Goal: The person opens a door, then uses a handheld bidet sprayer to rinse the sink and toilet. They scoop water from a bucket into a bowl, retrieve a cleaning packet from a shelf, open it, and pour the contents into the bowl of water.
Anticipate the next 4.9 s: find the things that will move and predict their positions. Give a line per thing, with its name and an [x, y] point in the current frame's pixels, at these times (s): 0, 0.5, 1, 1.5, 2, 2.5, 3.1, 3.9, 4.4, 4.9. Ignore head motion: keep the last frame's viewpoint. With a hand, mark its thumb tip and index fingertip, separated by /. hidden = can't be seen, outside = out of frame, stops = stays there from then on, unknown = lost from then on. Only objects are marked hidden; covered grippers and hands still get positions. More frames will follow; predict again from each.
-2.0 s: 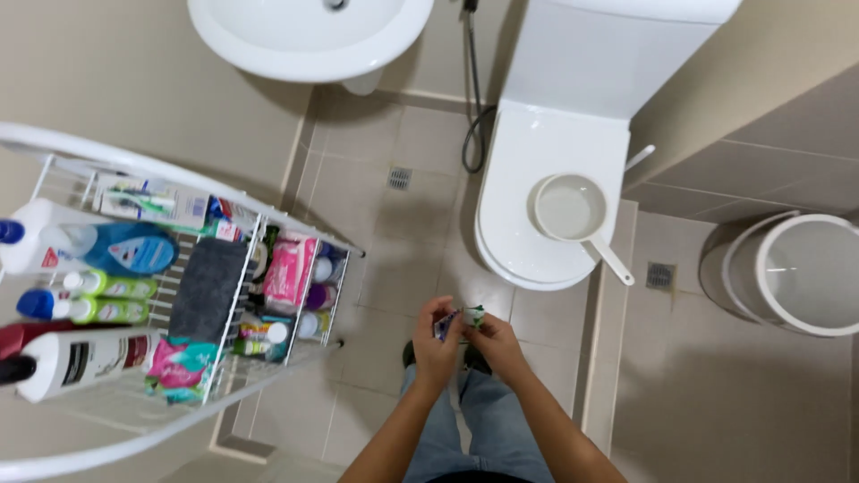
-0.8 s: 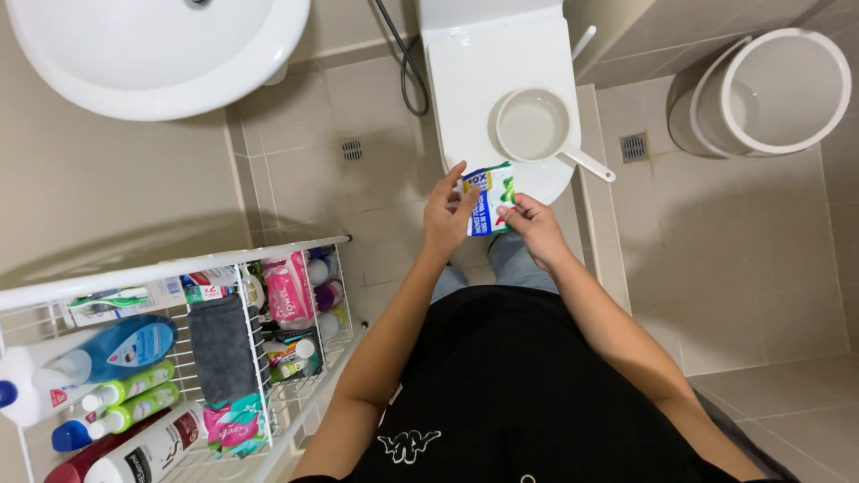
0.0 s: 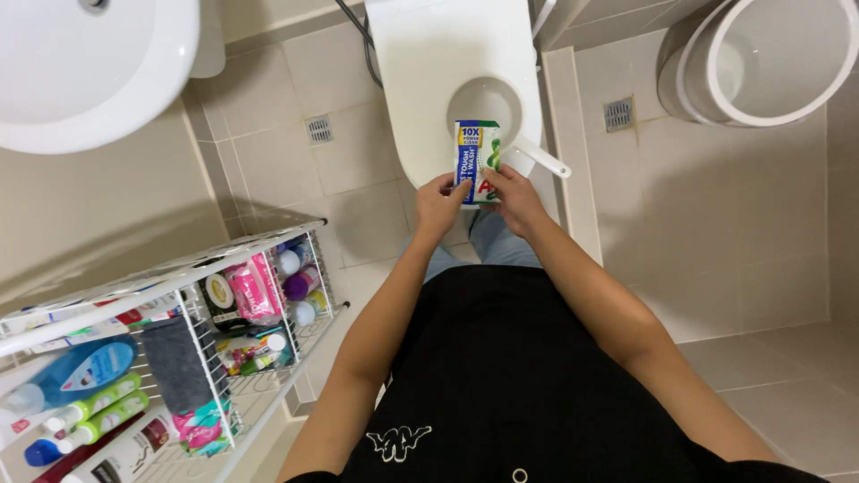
Ariel detergent sachet with blue stripe: [478, 162] [477, 154] [427, 152] [361, 251] [341, 329] [351, 321] [337, 328] [339, 295] [317, 312] [324, 309]
left hand: [471, 183]/[463, 177] [463, 173]/[465, 162] [423, 183]/[421, 174] [371, 274]/[365, 270] [354, 346]/[349, 340] [365, 334]/[362, 325] [351, 332]/[341, 325] [293, 339]/[289, 334] [220, 375]/[217, 379] [221, 384]/[217, 384]
right hand: [482, 169]/[481, 167] [506, 126]/[499, 121] [457, 133]/[450, 119] [395, 261]/[394, 255] [370, 329]/[368, 323] [338, 304]/[340, 303] [339, 323]/[345, 314] [345, 287]/[346, 288] [325, 306]/[326, 307] [332, 306]/[331, 306]

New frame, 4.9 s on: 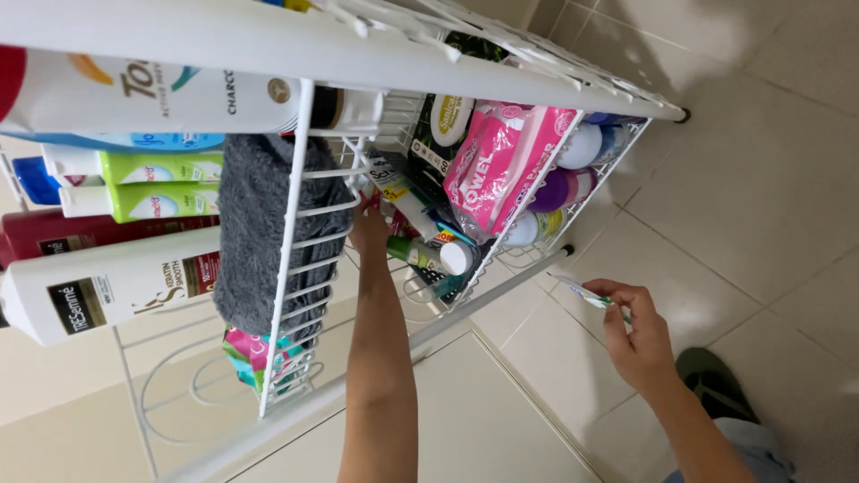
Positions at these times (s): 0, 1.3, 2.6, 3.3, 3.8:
Ariel detergent sachet with blue stripe: [588, 295] [552, 324] [545, 306] [536, 301] [403, 227]
torn green and white detergent sachet: [369, 199] [430, 251] [547, 266] [566, 266] [593, 277]
left hand: [374, 210]/[372, 202] [441, 275]/[397, 259] [553, 328]/[524, 274] [527, 304]/[527, 284] [369, 256]/[357, 247]
right hand: [607, 306]/[605, 305] [588, 326]/[578, 327] [553, 316]/[544, 308] [586, 278]/[577, 276] [614, 283]/[599, 283]

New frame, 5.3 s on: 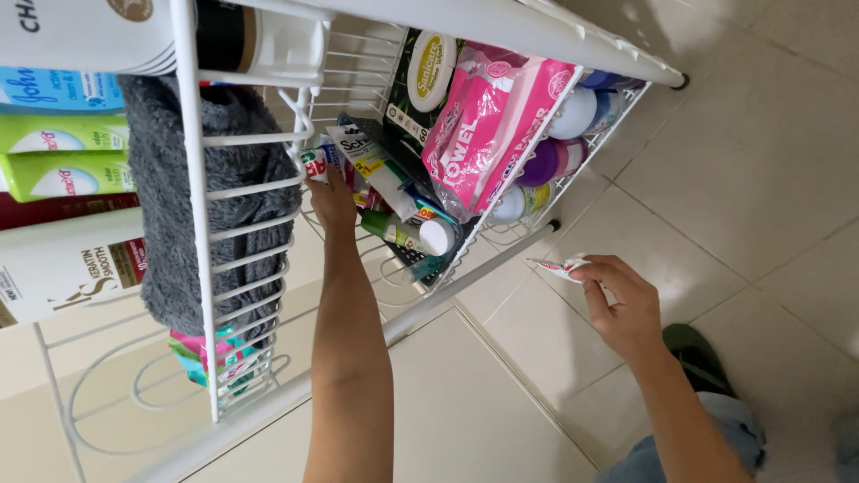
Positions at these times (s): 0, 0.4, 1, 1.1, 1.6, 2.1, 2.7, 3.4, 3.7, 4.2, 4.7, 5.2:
Ariel detergent sachet with blue stripe: [317, 162] [319, 165] [315, 160] [317, 164] [336, 195] stops
torn green and white detergent sachet: [562, 268] [562, 269] [564, 266] [563, 266] [568, 263] [652, 313] outside hidden hidden hidden hidden hidden
left hand: [333, 167]/[319, 172] [333, 175]/[321, 175] [322, 176]/[302, 156] [323, 170]/[302, 154] [422, 194]/[376, 170] [526, 310]/[498, 260] unknown
right hand: [586, 274]/[571, 276] [583, 274]/[569, 278] [587, 273]/[573, 277] [587, 273]/[571, 277] [593, 286]/[575, 282] [686, 353]/[660, 343] outside unknown

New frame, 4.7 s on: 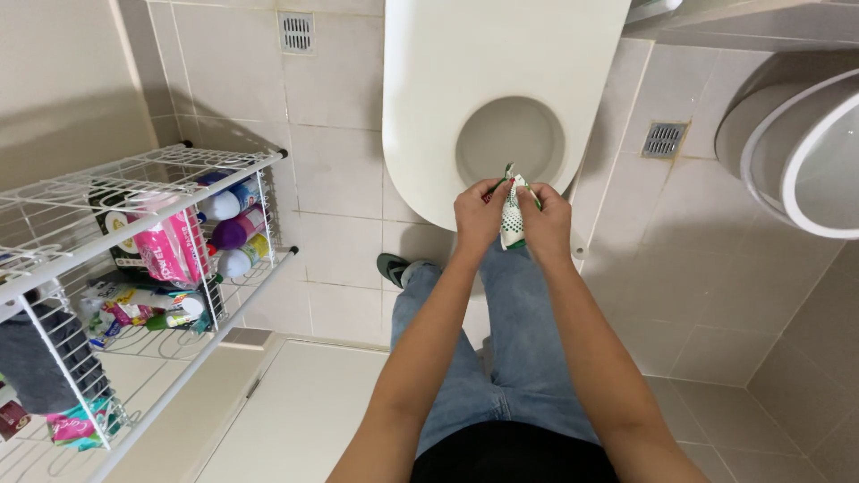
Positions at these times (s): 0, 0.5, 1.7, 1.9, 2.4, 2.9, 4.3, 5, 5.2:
torn green and white detergent sachet: [513, 215] [515, 208] [513, 189] [508, 194] [501, 198] [501, 201] [504, 208] [419, 248] [357, 273]
left hand: [509, 184]/[507, 182] [515, 186]/[514, 183] [503, 187]/[501, 195] [499, 192]/[500, 199] [476, 189]/[486, 198] [481, 189]/[489, 201] [483, 201]/[481, 195] [406, 273]/[402, 268] [346, 293]/[345, 290]
right hand: [520, 192]/[515, 193] [524, 185]/[518, 189] [510, 191]/[519, 179] [506, 197]/[511, 197] [520, 185]/[516, 191] [520, 189]/[515, 197] [524, 204]/[521, 204] [443, 241]/[432, 230] [377, 267]/[373, 253]

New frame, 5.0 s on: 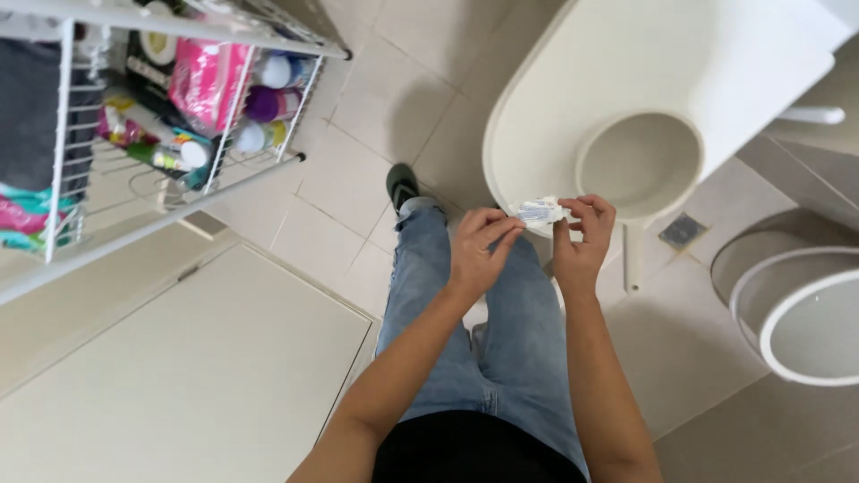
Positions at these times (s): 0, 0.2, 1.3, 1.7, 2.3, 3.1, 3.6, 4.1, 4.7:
torn green and white detergent sachet: [541, 212] [430, 209] [248, 184] [171, 155] [104, 133] [70, 127] [77, 118] [70, 125] [81, 123]
left hand: [521, 229]/[523, 222] [450, 219]/[451, 215] [244, 194]/[252, 199] [152, 169]/[154, 164] [91, 149]/[101, 147] [45, 140]/[33, 136] [56, 123]/[34, 126] [43, 140]/[20, 139] [87, 144]/[71, 141]
right hand: [558, 217]/[559, 201] [475, 210]/[482, 195] [343, 217]/[342, 205] [385, 226]/[385, 217] [373, 219]/[374, 210] [370, 220]/[371, 213] [371, 224]/[371, 217] stops

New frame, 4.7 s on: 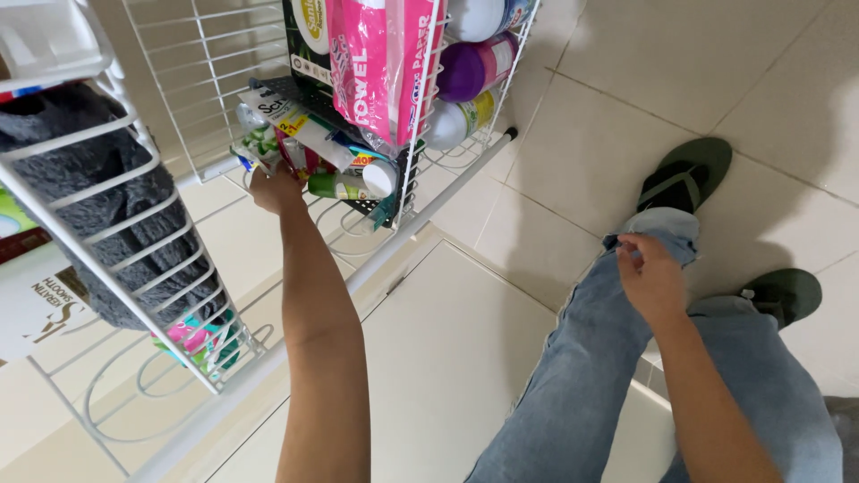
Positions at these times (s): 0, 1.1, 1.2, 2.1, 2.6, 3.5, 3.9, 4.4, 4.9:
torn green and white detergent sachet: [260, 145] [216, 152] stops
left hand: [276, 165]/[263, 164] [519, 256]/[487, 224] [572, 295]/[576, 269] outside unknown
right hand: [623, 250]/[623, 238] [812, 380]/[812, 361] outside unknown

